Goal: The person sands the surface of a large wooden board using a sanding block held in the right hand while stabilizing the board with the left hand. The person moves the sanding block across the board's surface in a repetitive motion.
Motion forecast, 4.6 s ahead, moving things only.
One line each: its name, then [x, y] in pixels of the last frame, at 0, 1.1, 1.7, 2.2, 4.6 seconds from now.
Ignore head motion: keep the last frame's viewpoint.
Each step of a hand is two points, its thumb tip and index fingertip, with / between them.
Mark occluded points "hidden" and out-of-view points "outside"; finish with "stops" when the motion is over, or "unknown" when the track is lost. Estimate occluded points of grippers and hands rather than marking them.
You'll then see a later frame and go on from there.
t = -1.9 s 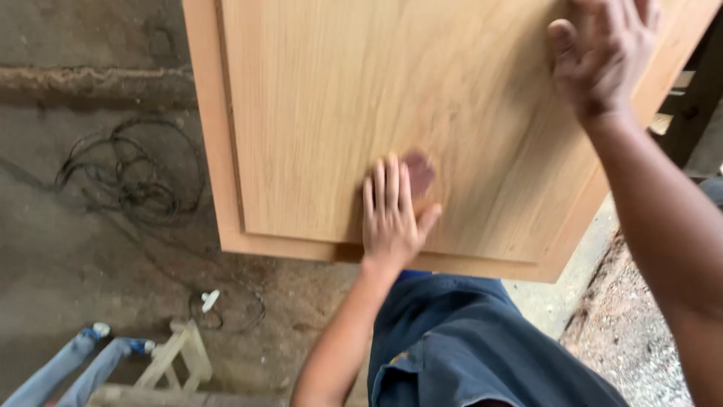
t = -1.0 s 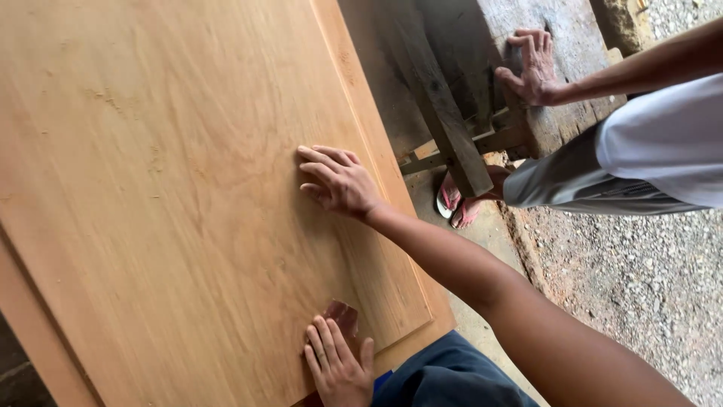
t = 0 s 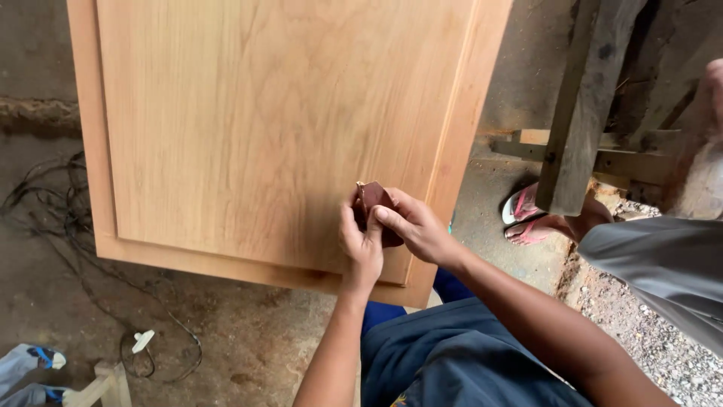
maroon sandpaper sanding block: [376, 211] [428, 45] outside outside outside
left hand: [364, 213]/[349, 192] [309, 135]/[272, 128] [247, 49]/[207, 50] [227, 3]/[183, 20] outside/[186, 12]
right hand: [376, 209]/[363, 196] [432, 61]/[403, 43] outside [468, 24]/[435, 9] outside

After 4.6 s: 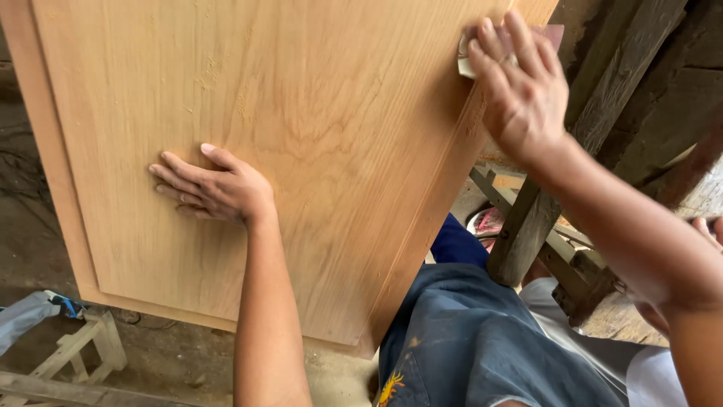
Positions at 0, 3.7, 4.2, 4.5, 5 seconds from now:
maroon sandpaper sanding block: [508, 50] [389, 203] [398, 122] [383, 216] [396, 133]
right hand: [484, 87]/[464, 64] [418, 202]/[379, 197] [426, 114]/[388, 116] [406, 224]/[370, 214] [413, 177]/[390, 129]

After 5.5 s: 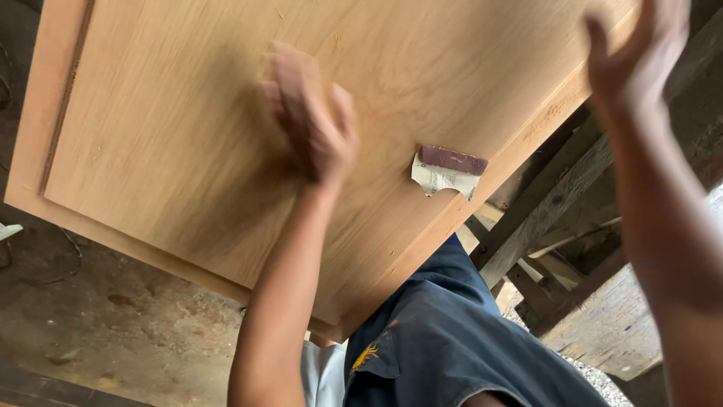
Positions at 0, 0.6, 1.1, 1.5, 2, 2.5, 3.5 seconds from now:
maroon sandpaper sanding block: [448, 171] [495, 96] [505, 86] [476, 152] [499, 121] [494, 158] [520, 146]
left hand: [342, 98]/[315, 71] [501, 138]/[503, 89] [527, 122]/[511, 86] [511, 173]/[490, 144] [531, 147]/[505, 119] [519, 175]/[494, 148] [518, 162]/[527, 144]
right hand: [588, 33]/outside outside outside outside outside outside outside

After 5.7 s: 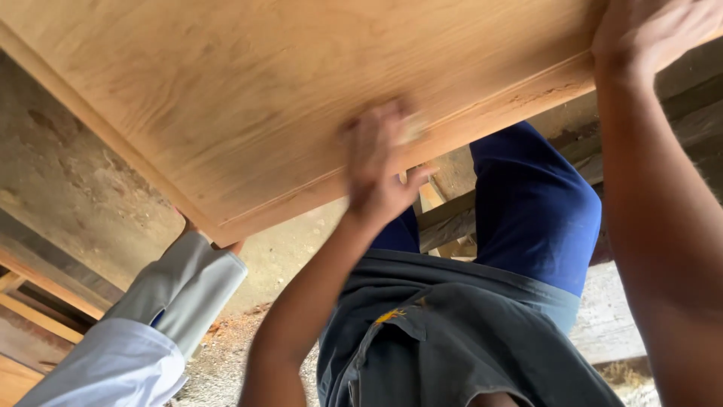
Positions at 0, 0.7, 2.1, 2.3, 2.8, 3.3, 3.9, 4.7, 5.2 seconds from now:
maroon sandpaper sanding block: [390, 124] [469, 109] [339, 166] [474, 110] [484, 92] [469, 111] [504, 74] [351, 87] [383, 31]
left hand: [437, 163]/[424, 131] [475, 152]/[466, 106] [397, 195]/[366, 159] [486, 159]/[480, 107] [504, 139]/[496, 90] [499, 158]/[478, 112] [527, 133]/[521, 72] [248, 60]/[197, 28] [212, 23]/outside
right hand: outside/[655, 2] outside outside outside outside outside outside [359, 117]/[364, 82] [367, 65]/[352, 40]

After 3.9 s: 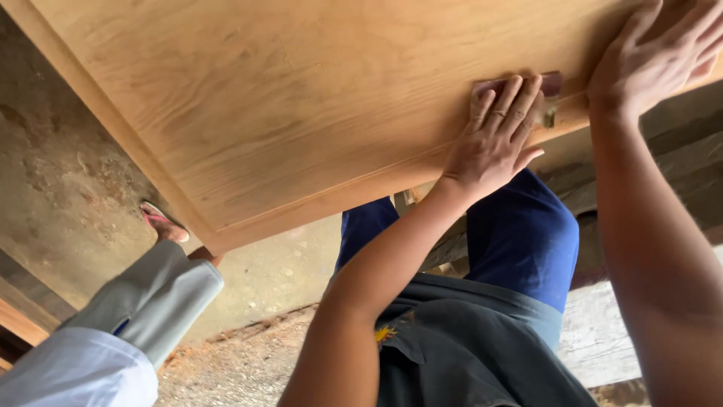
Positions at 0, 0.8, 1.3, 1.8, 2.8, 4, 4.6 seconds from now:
maroon sandpaper sanding block: [519, 99] [387, 96] [427, 49] [440, 21] [401, 85] [460, 45] [429, 49]
left hand: [535, 153]/[534, 99] [293, 62]/[248, 27] [267, 23]/outside [222, 40]/[175, 46] [227, 63]/[173, 72] [237, 61]/[183, 67] [236, 60]/[184, 66]
right hand: [658, 3]/[695, 1] [392, 124]/[401, 92] [408, 77]/[395, 54] [413, 69]/[398, 37] [386, 142]/[367, 89] [440, 102]/[424, 55] [396, 117]/[388, 74]

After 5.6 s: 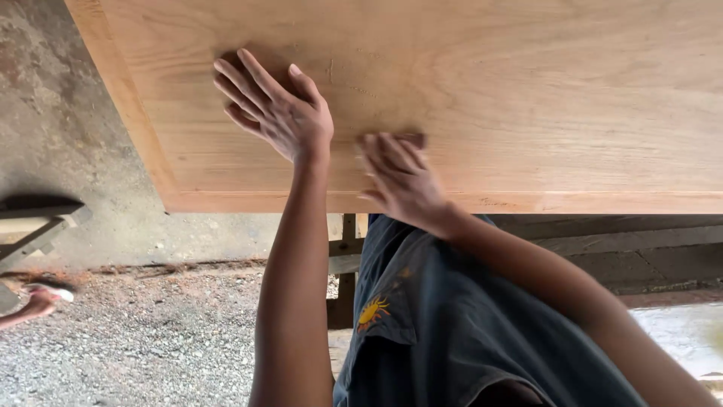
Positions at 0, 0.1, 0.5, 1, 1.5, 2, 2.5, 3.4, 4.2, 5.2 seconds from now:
maroon sandpaper sanding block: [393, 153] [398, 158] [385, 159] [393, 141] [405, 128] [437, 112] [470, 122] [463, 124] [414, 113] [437, 108]
right hand: [368, 197]/[368, 156] [384, 194]/[377, 159] [368, 201]/[361, 163] [373, 184]/[372, 143] [386, 164]/[385, 121] [414, 143]/[411, 115] [453, 139]/[433, 125] [458, 141]/[432, 130] [407, 134]/[394, 113] [441, 132]/[414, 114]

